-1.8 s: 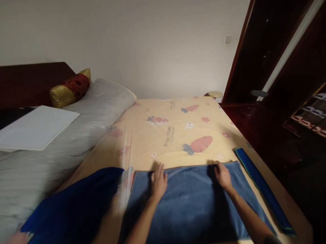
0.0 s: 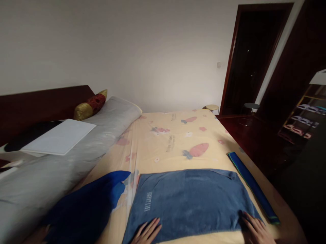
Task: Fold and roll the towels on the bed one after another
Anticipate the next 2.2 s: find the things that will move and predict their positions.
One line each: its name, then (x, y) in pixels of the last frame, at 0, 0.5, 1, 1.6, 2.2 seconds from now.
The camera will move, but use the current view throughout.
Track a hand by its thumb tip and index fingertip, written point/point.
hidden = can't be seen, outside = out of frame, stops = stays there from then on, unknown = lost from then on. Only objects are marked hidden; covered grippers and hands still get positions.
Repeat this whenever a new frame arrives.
right hand: (247, 235)/(240, 219) (265, 233)/(254, 222) (252, 229)/(247, 216) (208, 229)/(202, 212) (228, 174)/(224, 168)

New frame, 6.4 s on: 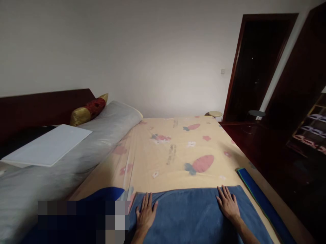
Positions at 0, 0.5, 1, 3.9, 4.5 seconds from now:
grey-blue towel: (193, 217) (193, 216) (195, 229) (195, 225) outside
left hand: (155, 202)/(151, 193) (147, 200)/(144, 192) (174, 235)/(178, 219) (178, 166)/(179, 167) (122, 200)/(122, 194)
right hand: (217, 196)/(218, 186) (232, 193)/(234, 187) (218, 226)/(216, 209) outside (255, 194)/(246, 185)

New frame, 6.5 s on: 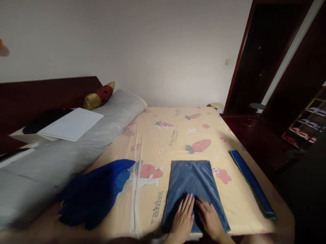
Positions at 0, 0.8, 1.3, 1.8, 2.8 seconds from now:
grey-blue towel: (194, 190) (192, 191) (192, 189) (191, 186) (190, 177)
left hand: (188, 217)/(193, 199) (184, 199)/(186, 187) (186, 189)/(187, 178) (175, 171)/(176, 164) (169, 164)/(170, 163)
right hand: (199, 212)/(196, 201) (198, 200)/(196, 187) (194, 190)/(192, 179) (207, 168)/(203, 164) (209, 161)/(208, 162)

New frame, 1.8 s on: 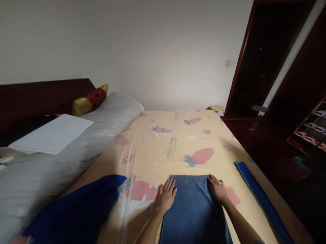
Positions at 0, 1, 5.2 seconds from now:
grey-blue towel: (194, 209) (192, 196) (192, 201)
left hand: (175, 190)/(176, 180) (167, 180)/(169, 178) unknown
right hand: (211, 184)/(207, 178) (214, 176)/(213, 177) (207, 185)/(209, 178)

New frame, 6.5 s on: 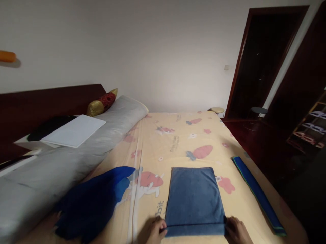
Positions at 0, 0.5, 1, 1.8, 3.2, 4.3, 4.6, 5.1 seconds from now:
grey-blue towel: (195, 200) (195, 200) (196, 198) (195, 199) (195, 194) (195, 194) (195, 194) (195, 191)
left hand: (163, 231)/(166, 230) (164, 234)/(171, 230) (164, 235)/(172, 232) outside/(196, 230) (181, 220)/(187, 212) (174, 216)/(177, 207) (183, 228)/(190, 217) (183, 215)/(189, 210)
right hand: (226, 225)/(226, 230) (231, 226)/(226, 219) outside/(180, 229) (219, 240)/(214, 224) (209, 222)/(204, 215) (224, 218)/(218, 209) (213, 228)/(206, 216) (211, 216)/(206, 213)

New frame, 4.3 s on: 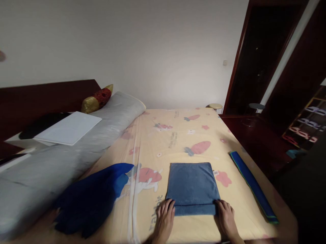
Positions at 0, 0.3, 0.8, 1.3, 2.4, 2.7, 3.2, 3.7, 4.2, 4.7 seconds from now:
left hand: (172, 210)/(175, 201) (181, 220)/(187, 210) (181, 208)/(186, 203) (178, 206)/(177, 203) (173, 212)/(176, 202) (189, 218)/(192, 205) (190, 220)/(196, 207) (168, 223)/(178, 210) (171, 214)/(177, 208) (188, 214)/(194, 202)
right hand: (220, 209)/(214, 202) (210, 220)/(203, 209) (208, 209)/(203, 206) (207, 205)/(205, 201) (215, 215)/(209, 206) (202, 215)/(199, 204) (197, 222)/(191, 208) (218, 220)/(212, 209) (217, 210)/(213, 210) (198, 215)/(192, 203)

